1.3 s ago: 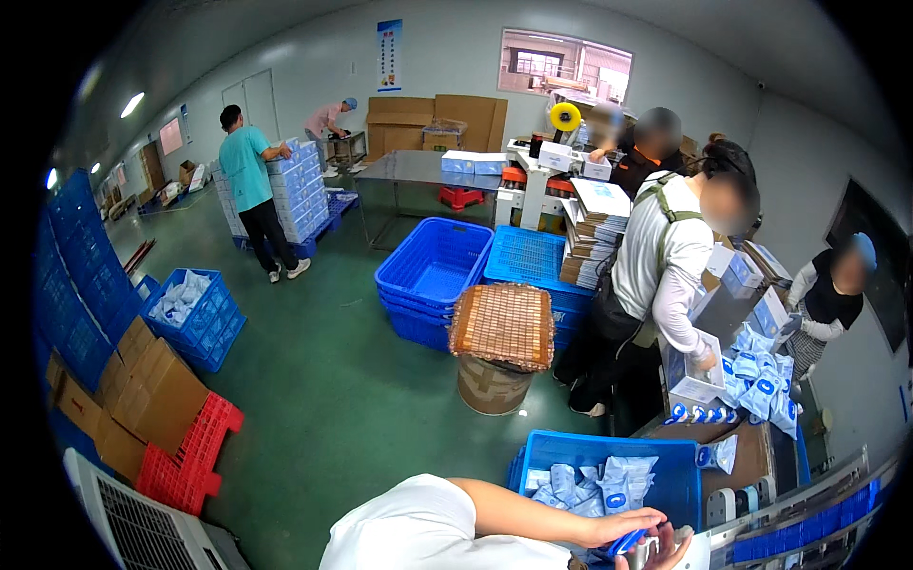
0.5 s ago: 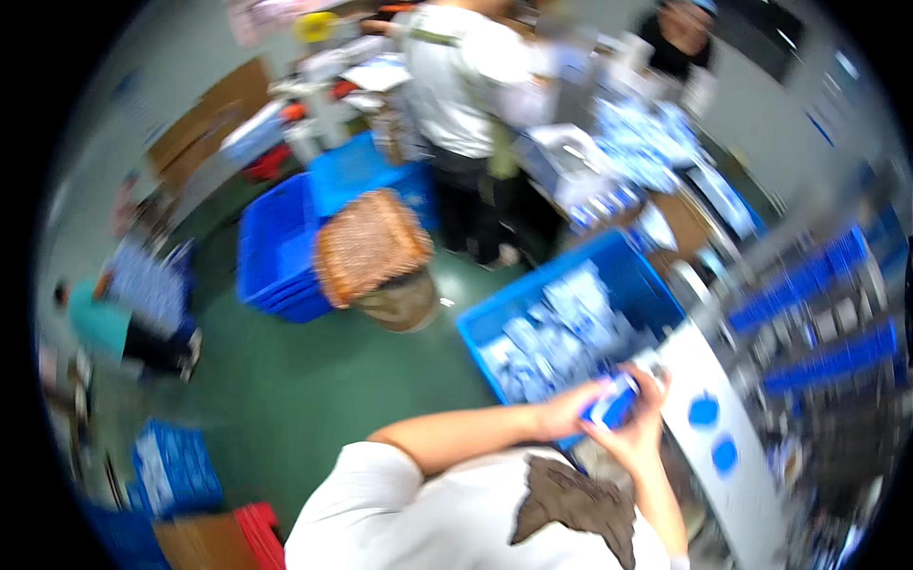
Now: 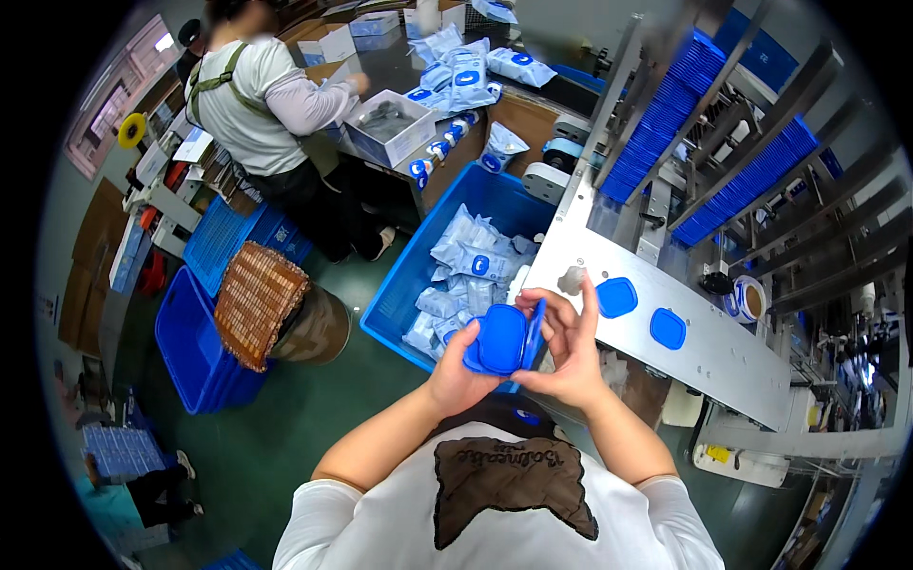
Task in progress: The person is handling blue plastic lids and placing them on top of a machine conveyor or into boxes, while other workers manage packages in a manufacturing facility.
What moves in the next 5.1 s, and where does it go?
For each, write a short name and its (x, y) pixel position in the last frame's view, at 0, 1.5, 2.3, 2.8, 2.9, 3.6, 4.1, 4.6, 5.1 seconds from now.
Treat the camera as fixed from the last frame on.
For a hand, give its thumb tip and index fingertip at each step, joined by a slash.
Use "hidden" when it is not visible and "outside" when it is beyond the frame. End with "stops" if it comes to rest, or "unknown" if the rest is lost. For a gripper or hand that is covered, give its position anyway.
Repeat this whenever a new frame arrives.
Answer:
blue plastic lid: (498, 341) (462, 335) (446, 347) (442, 353) (438, 350) (433, 368) (428, 370) (411, 360) (432, 360)
blue plastic lid: (534, 335) hidden (600, 300) (602, 290) stops
grey wad of adhesive: (572, 281) hidden (578, 271) (470, 355) (467, 355) (453, 334) (466, 323) (473, 315) (455, 320)
left hand: (475, 319)/(524, 314) (454, 319)/(469, 301) (385, 313)/(469, 296) (492, 395)/(441, 300) (492, 387)/(433, 297) (391, 349)/(469, 318) (403, 369)/(458, 321) (365, 328)/(452, 314) (375, 319)/(468, 320)
right hand: (513, 379)/(580, 272) (618, 287)/(660, 246) (569, 309)/(583, 261) (483, 372)/(468, 349) (481, 373)/(465, 352) (465, 347)/(451, 327) (498, 325)/(485, 305) (488, 318)/(481, 300) (484, 314)/(479, 301)

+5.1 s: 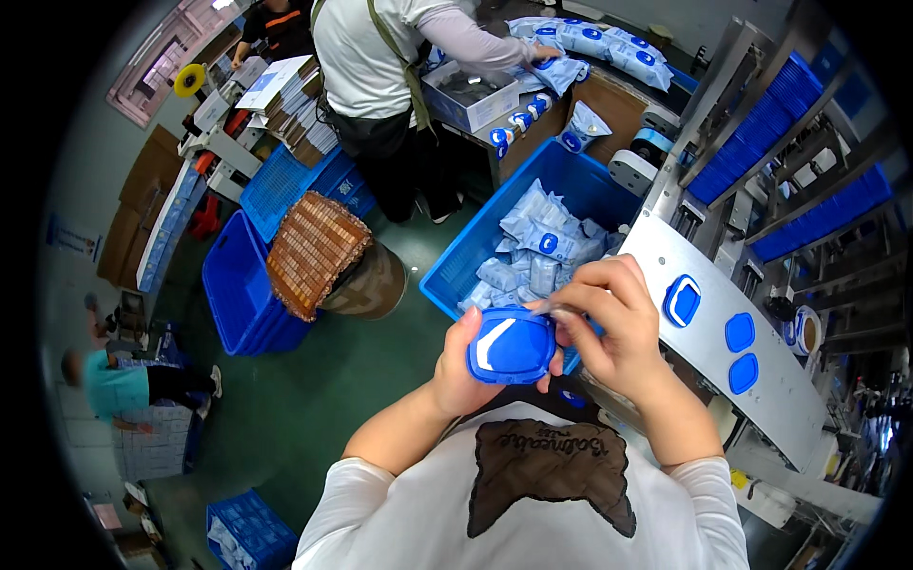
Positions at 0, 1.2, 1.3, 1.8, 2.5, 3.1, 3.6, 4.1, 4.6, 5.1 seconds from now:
blue plastic lid: (511, 346) (500, 336) (499, 333) (468, 302) (520, 347) (516, 345) (509, 346) (500, 336) (503, 335) (494, 330)
grey wad of adhesive: (544, 309) (564, 301) (546, 311) (511, 334) (529, 315) (542, 300) (522, 308) (522, 299) (598, 278) (595, 299)
left hand: (457, 296)/(552, 310) (446, 290)/(542, 283) (444, 287)/(544, 284) (421, 273)/(509, 257) (496, 307)/(542, 272) (510, 336)/(541, 272) (507, 339)/(539, 268) (501, 336)/(519, 262) (481, 287)/(541, 285) (471, 285)/(529, 277)
right hand: (573, 308)/(573, 294) (568, 310)/(570, 292) (547, 323)/(547, 303) (524, 347)/(521, 331) (541, 312)/(534, 293) (555, 303)/(555, 289) (536, 321)/(533, 304) (528, 309)/(527, 291) (578, 293)/(588, 275) (579, 308)/(588, 292)

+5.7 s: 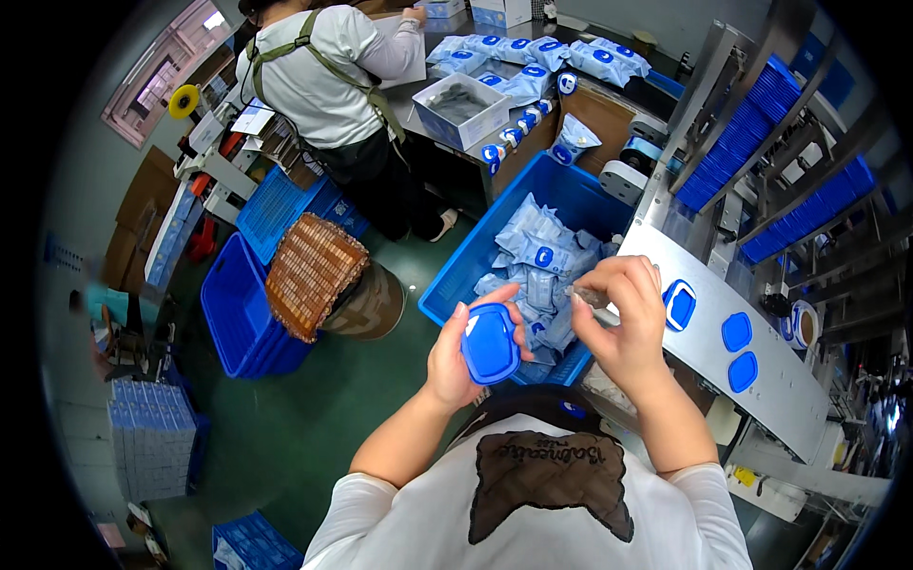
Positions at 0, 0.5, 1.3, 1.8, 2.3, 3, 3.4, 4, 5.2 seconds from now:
blue plastic lid: (489, 343) (498, 343) (523, 346) (509, 328) (497, 316) (514, 308) (569, 301) (631, 287) (637, 284)
blue plastic lid: (679, 306) (679, 306) (679, 306) (679, 306) (679, 306) (679, 306) (679, 306) (681, 306) (587, 321)
grey wad of adhesive: (589, 295) (568, 304) (566, 339) (565, 361) (558, 356) (658, 309) (720, 308) (700, 274) (629, 282)
blue and white label strip: (678, 305) (678, 305) (678, 305) (678, 305) (678, 305) (678, 305) (678, 305) (679, 304) (578, 322)
left hand: (460, 300)/(515, 287) (458, 292)/(534, 283) (493, 304)/(551, 304) (467, 290)/(527, 287) (452, 280)/(506, 272) (475, 266)/(532, 264) (569, 275)/(582, 256) (632, 283)/(637, 259) (589, 348)/(595, 291)
right hand: (574, 309)/(578, 290) (573, 314)/(566, 296) (568, 378)/(559, 365) (566, 375)/(563, 354) (565, 384)/(565, 367) (657, 325)/(654, 297) (731, 346)/(721, 305) (652, 331)/(708, 272) (590, 343)/(634, 275)

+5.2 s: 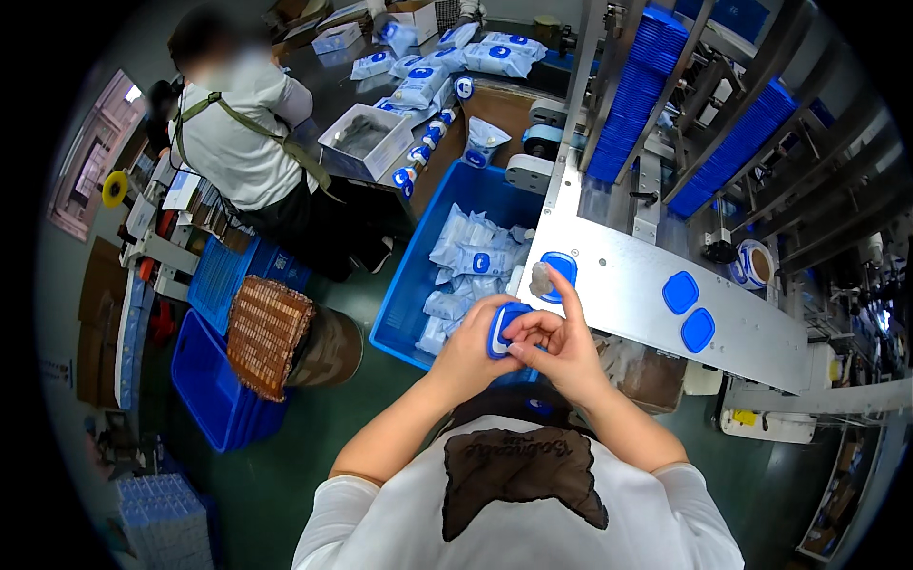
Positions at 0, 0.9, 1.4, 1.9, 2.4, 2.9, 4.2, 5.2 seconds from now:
blue plastic lid: (506, 329) (503, 354) (503, 366) (507, 354) (531, 359) (529, 373) (530, 375) (520, 375)
grey wad of adhesive: (541, 279) (523, 286) (520, 297) (578, 277) (623, 267) (665, 264) (582, 280) (595, 285)
blue and white label strip: (498, 332) (497, 356) (512, 367) (579, 342) (600, 329) (640, 322) (572, 327) (571, 333)
left hand: (521, 352)/(510, 297) (528, 385)/(513, 318) (539, 393)/(523, 337) (525, 381)/(496, 321) (545, 383)/(527, 324) (533, 396)/(529, 336) (515, 399)/(567, 348) (508, 396)/(561, 353)
right hand: (514, 350)/(545, 270) (504, 373)/(533, 278) (519, 376)/(527, 291) (598, 340)/(577, 271) (624, 311)/(621, 268) (669, 292)/(668, 267) (566, 340)/(584, 270) (586, 336)/(594, 274)

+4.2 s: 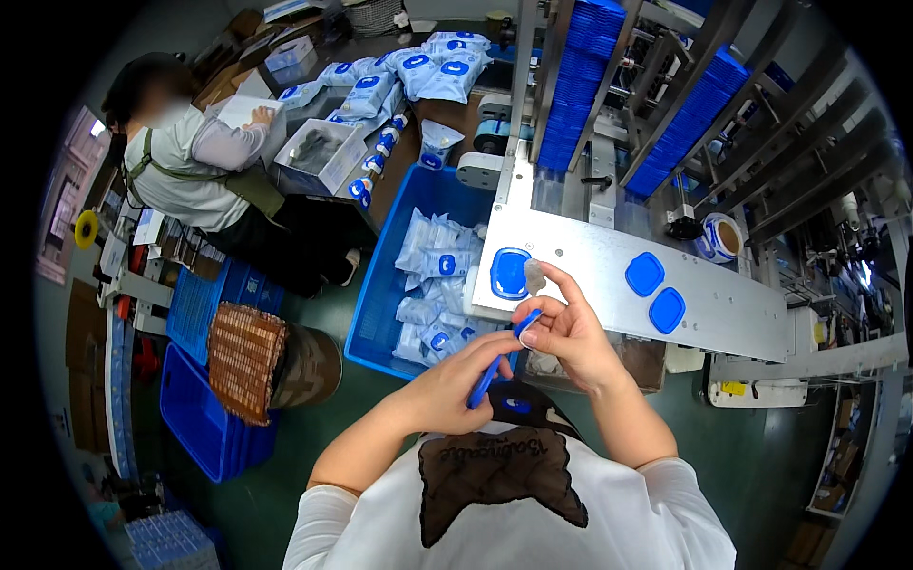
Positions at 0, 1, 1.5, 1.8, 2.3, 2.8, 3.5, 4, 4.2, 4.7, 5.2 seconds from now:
blue plastic lid: (488, 376) (478, 377) (461, 369) (474, 379) (433, 375) (439, 387) (443, 388) (444, 390) (443, 392) (439, 385) (431, 373)
grey wad of adhesive: (534, 275) (548, 278) (526, 316) (553, 311) hidden hidden hidden hidden hidden hidden hidden
blue and white label strip: (525, 323) (526, 330) (510, 331) (527, 338) (580, 378) hidden hidden hidden hidden hidden hidden
left hand: (480, 401)/(524, 345) (473, 398)/(520, 350) (465, 386)/(503, 335) (476, 396)/(513, 347) (435, 385)/(458, 346) (443, 393)/(460, 357) (446, 395)/(462, 359) (448, 396)/(462, 361) (446, 399)/(461, 362) (439, 392)/(453, 359) (434, 378)/(446, 350)
right hand: (523, 337)/(536, 264) (544, 331)/(548, 267) (527, 351)/(530, 304) (540, 341)/(556, 299) (586, 376)/(598, 369) (604, 350)/(607, 347) (610, 351)/(608, 350) (613, 351)/(611, 349) (620, 348)/(618, 347) (629, 348)/(626, 344) (632, 346)/(627, 337)

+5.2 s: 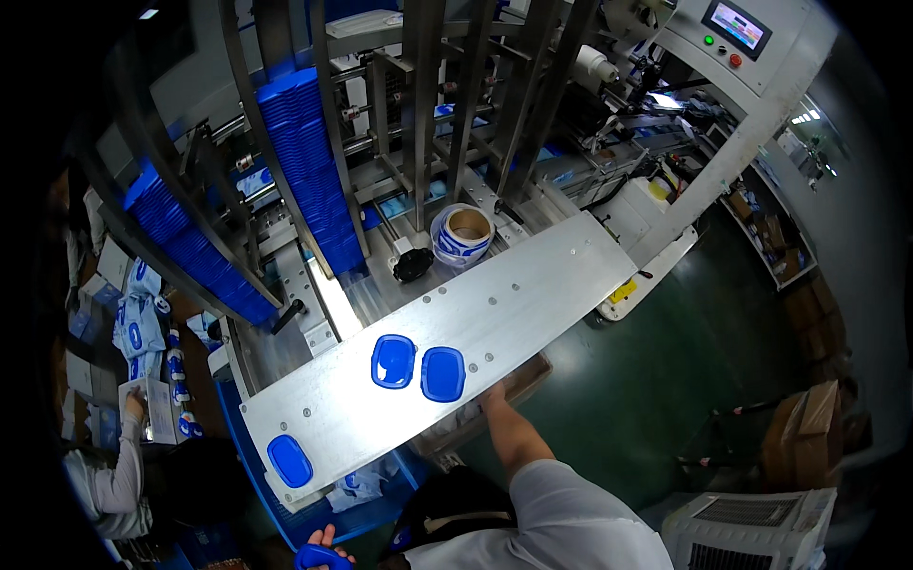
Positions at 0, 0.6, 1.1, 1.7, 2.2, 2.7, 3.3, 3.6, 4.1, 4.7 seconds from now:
blue plastic lid: (322, 559) (318, 550) (319, 549) (319, 547) (319, 547) (321, 550) (323, 560) (324, 552) (330, 567) outside
right hand: (493, 361)/(484, 355) (476, 358)/(483, 353) (474, 357)/(483, 353) (478, 360)/(487, 357) (497, 367)/(505, 365) (491, 365)/(496, 362) (485, 373)/(499, 370) (487, 371)/(499, 366) (497, 372)/(518, 364) (484, 390)/(497, 380)

